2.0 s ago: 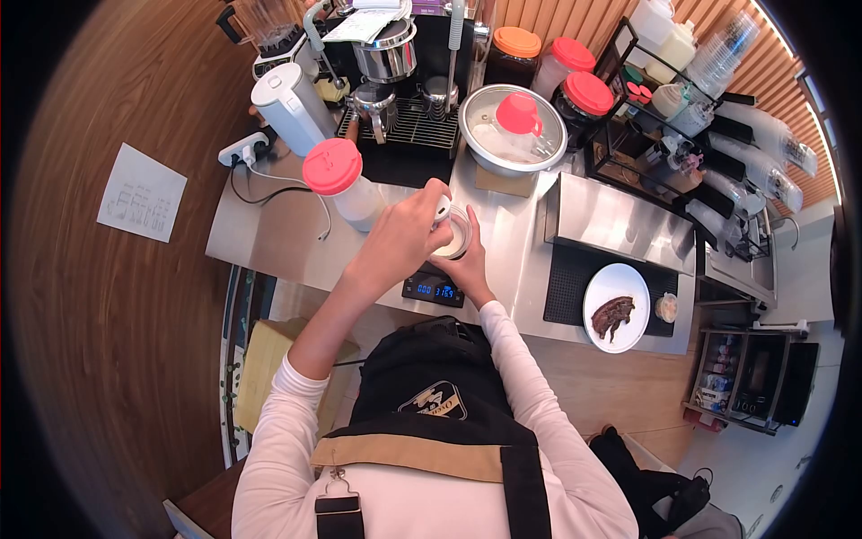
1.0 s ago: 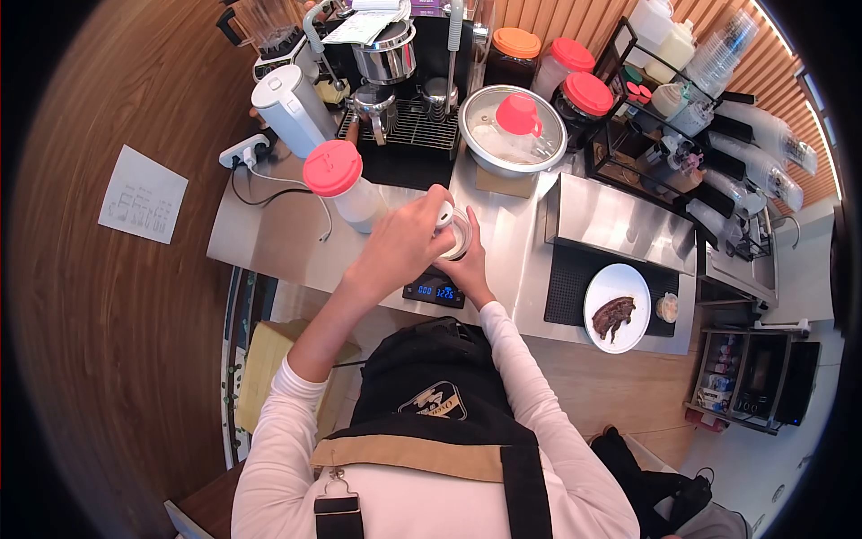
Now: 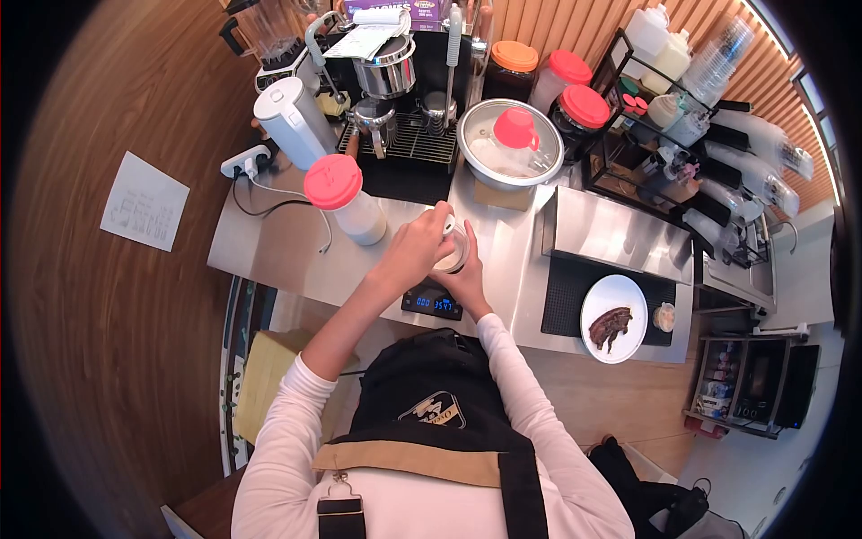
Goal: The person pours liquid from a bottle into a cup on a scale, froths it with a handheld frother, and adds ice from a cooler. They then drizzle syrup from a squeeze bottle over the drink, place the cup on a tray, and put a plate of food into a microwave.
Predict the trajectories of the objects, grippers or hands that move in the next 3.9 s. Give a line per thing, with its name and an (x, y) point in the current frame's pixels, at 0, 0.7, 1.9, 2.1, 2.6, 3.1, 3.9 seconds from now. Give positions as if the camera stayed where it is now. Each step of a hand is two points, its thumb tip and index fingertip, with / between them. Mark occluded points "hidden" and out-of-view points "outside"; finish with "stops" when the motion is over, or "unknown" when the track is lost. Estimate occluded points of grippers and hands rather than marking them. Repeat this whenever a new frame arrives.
white handheld milk frother: (448, 226) (436, 220) (325, 248) (276, 280) (265, 283) (277, 248) (295, 245)
left hand: (450, 241)/(443, 218) (440, 234)/(432, 210) (292, 257)/(291, 241) (252, 297)/(262, 275) (252, 301)/(269, 279) (288, 254)/(277, 244) (305, 257)/(278, 247)
right hand: (425, 270)/(467, 221) (424, 270)/(467, 220) (422, 271)/(467, 220) (421, 273)/(468, 220) (458, 302)/(502, 273) (480, 334)/(522, 316) (426, 288)/(459, 252)

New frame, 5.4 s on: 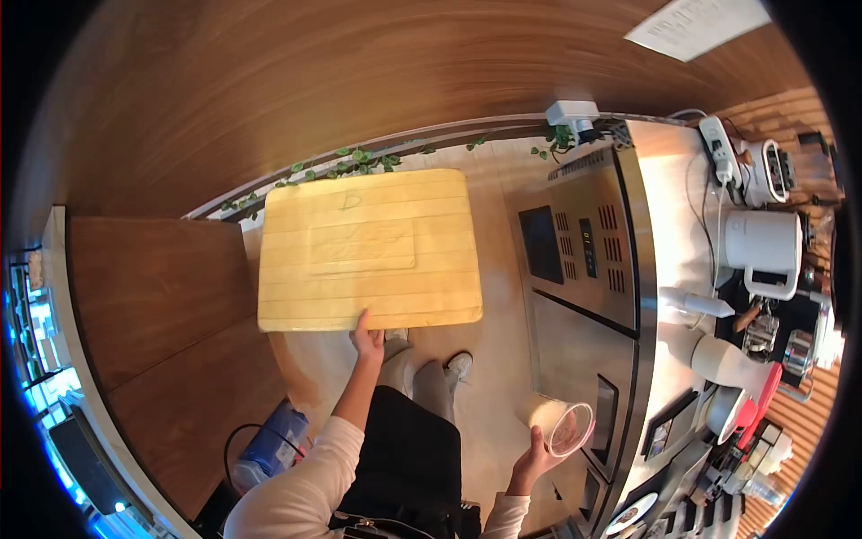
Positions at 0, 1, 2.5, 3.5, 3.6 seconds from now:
clear plastic cup of milk: (559, 423) (617, 433) (512, 355) (513, 345) (512, 344)
yellow foam cooler lid: (369, 249) (509, 197) stops
white plastic ice scoop: hidden (408, 251) (387, 215) (409, 223) (408, 223)
left hand: (364, 311)/(363, 309) (534, 189)/(504, 194) (382, 222)/(381, 220) (391, 230)/(391, 223) (388, 232)/(388, 225)
right hand: (536, 427)/(592, 419) (601, 437)/(639, 428) (499, 355)/(542, 361) (499, 348)/(543, 350) (498, 347)/(542, 347)

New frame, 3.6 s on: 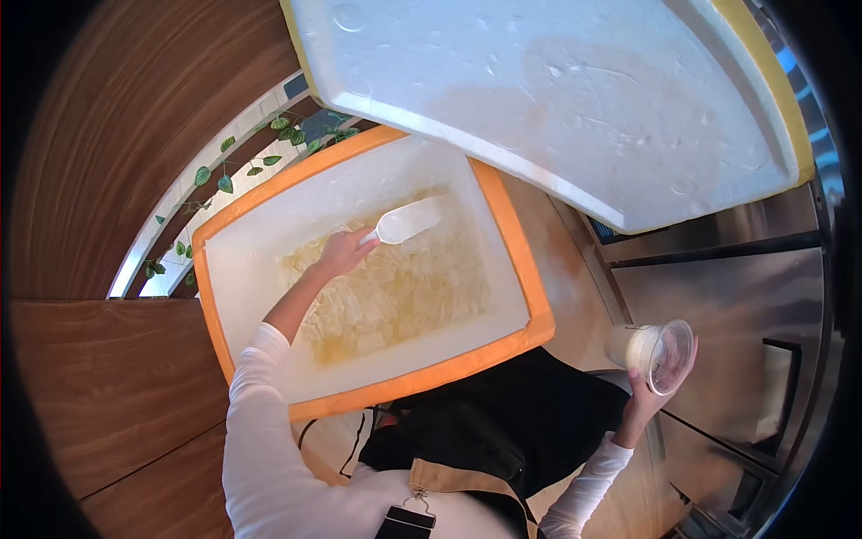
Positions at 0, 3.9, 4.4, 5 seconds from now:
clear plastic cup of milk: (652, 353) (646, 327) (613, 314) (634, 337)
yellow foam cooler lid: (552, 94) (467, 71) (437, 76) (437, 76)
white plastic ice scoop: (405, 222) (331, 281) (359, 242) (388, 233)
left hand: (378, 244)/(377, 235) (387, 98)/(356, 91) (361, 286)/(350, 281) (370, 245)/(363, 249)
right hand: (633, 368)/(693, 336) (623, 349)/(697, 291) (588, 339)/(666, 280) (611, 356)/(673, 317)

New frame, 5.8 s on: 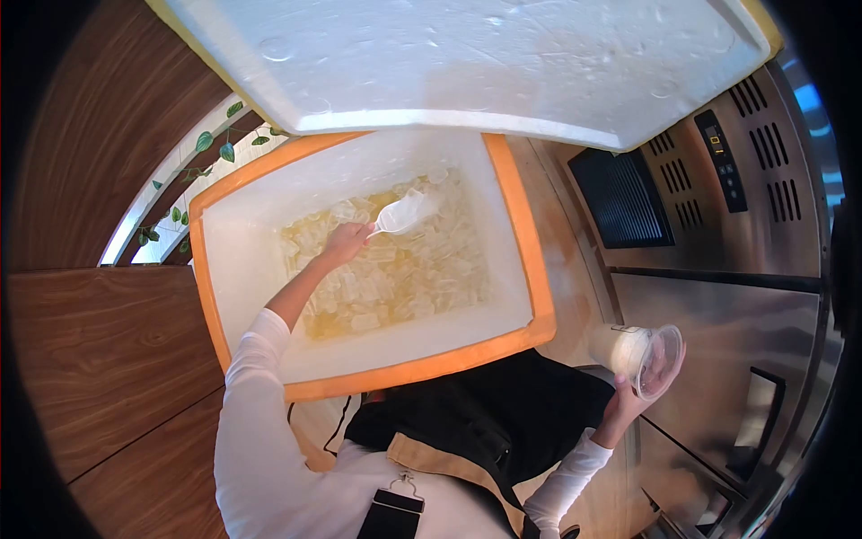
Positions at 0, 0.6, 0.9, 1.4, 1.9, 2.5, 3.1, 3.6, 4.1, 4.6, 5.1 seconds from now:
clear plastic cup of milk: (640, 356) (636, 360) (641, 363) (634, 347) (551, 265) (616, 323) (615, 337) (582, 301) (486, 255) (508, 263) (563, 272)
white plastic ice scoop: (403, 214) (394, 226) (422, 217) (406, 201) (380, 202) (459, 226) (466, 226) (434, 226) (374, 261) (383, 264) (306, 317)
left hand: (373, 225)/(364, 245) (374, 230)/(361, 240) (406, 225)/(396, 239) (367, 222)/(365, 237) (316, 216)/(318, 242) (415, 219)/(398, 232) (425, 218)/(407, 232) (381, 231)/(383, 245) (299, 231)/(282, 247) (306, 241)/(302, 256) (288, 294)/(274, 292)
right hand: (617, 372)/(681, 341) (614, 377)/(678, 344) (619, 376)/(678, 348) (608, 365)/(673, 328) (518, 306)/(597, 221) (574, 352)/(661, 286) (576, 366)/(659, 303) (549, 337)/(628, 263) (471, 287)/(542, 211) (486, 295)/(568, 220) (524, 300)/(611, 242)

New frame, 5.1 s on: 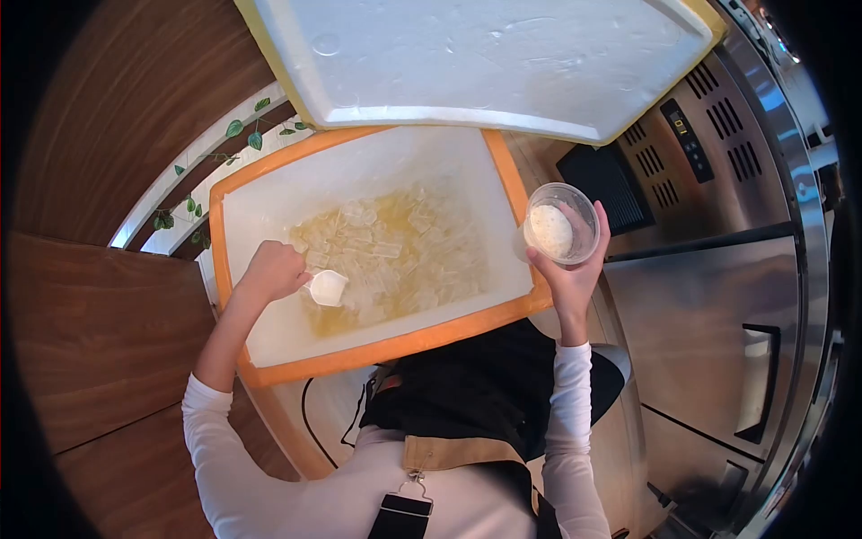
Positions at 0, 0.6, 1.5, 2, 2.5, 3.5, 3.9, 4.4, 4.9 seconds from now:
clear plastic cup of milk: (558, 226) (616, 282) (613, 287) (622, 308) (619, 320) (583, 274) (489, 216) (486, 227) (507, 233)
white plastic ice scoop: (326, 287) (398, 200) (426, 189) (458, 194) (467, 191) (426, 191) (402, 210) (410, 228) (408, 206)
left hand: (307, 270)/(292, 270) (381, 206)/(372, 214) (391, 202)/(385, 220) (420, 194)/(401, 205) (433, 189)/(408, 202) (374, 198)/(373, 215) (318, 197)/(310, 220) (322, 221)/(326, 231) (314, 221)/(330, 237)
right hand: (527, 252)/(594, 201) (591, 296)/(652, 262) (590, 304)/(652, 267) (588, 329)/(662, 281) (583, 342)/(658, 294) (556, 301)/(600, 244) (470, 245)/(503, 190) (470, 257)/(501, 200) (481, 265)/(516, 205)

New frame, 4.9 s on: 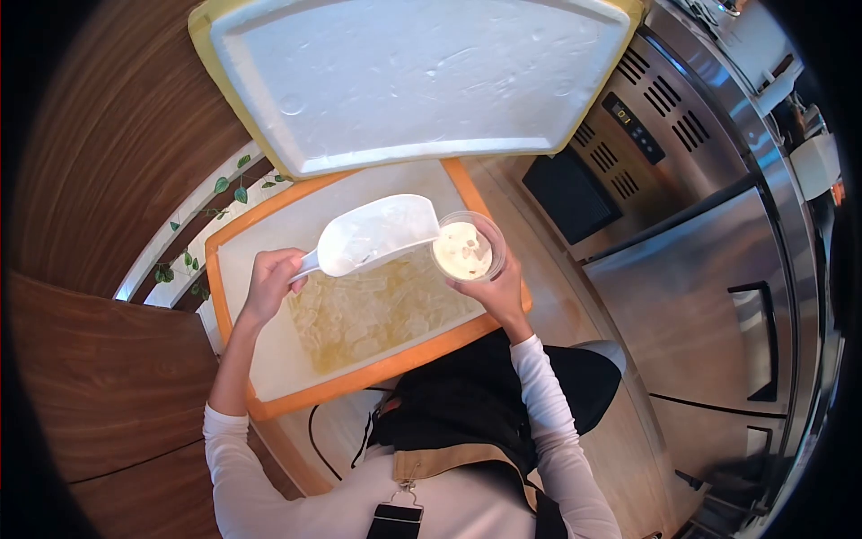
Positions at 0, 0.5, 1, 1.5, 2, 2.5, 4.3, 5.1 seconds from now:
clear plastic cup of milk: (467, 248) (498, 236) (486, 246) (474, 256) (587, 226) hidden hidden hidden
yellow foam cooler lid: (415, 81) (415, 81) (415, 81) (415, 81) (415, 81) (461, 52) (432, 88) (428, 110)
white plastic ice scoop: (374, 236) (369, 255) (389, 262) (392, 259) (366, 295) (382, 294) stops
left hand: (298, 258)/(313, 272) (294, 273)/(305, 285) (302, 258)/(311, 262) (307, 262)/(315, 264) (319, 299)/(315, 312) (328, 46)/outside (380, 11)/outside (343, 294)/(357, 277)
right hand: (448, 280)/(472, 221) (482, 270)/(506, 208) unknown

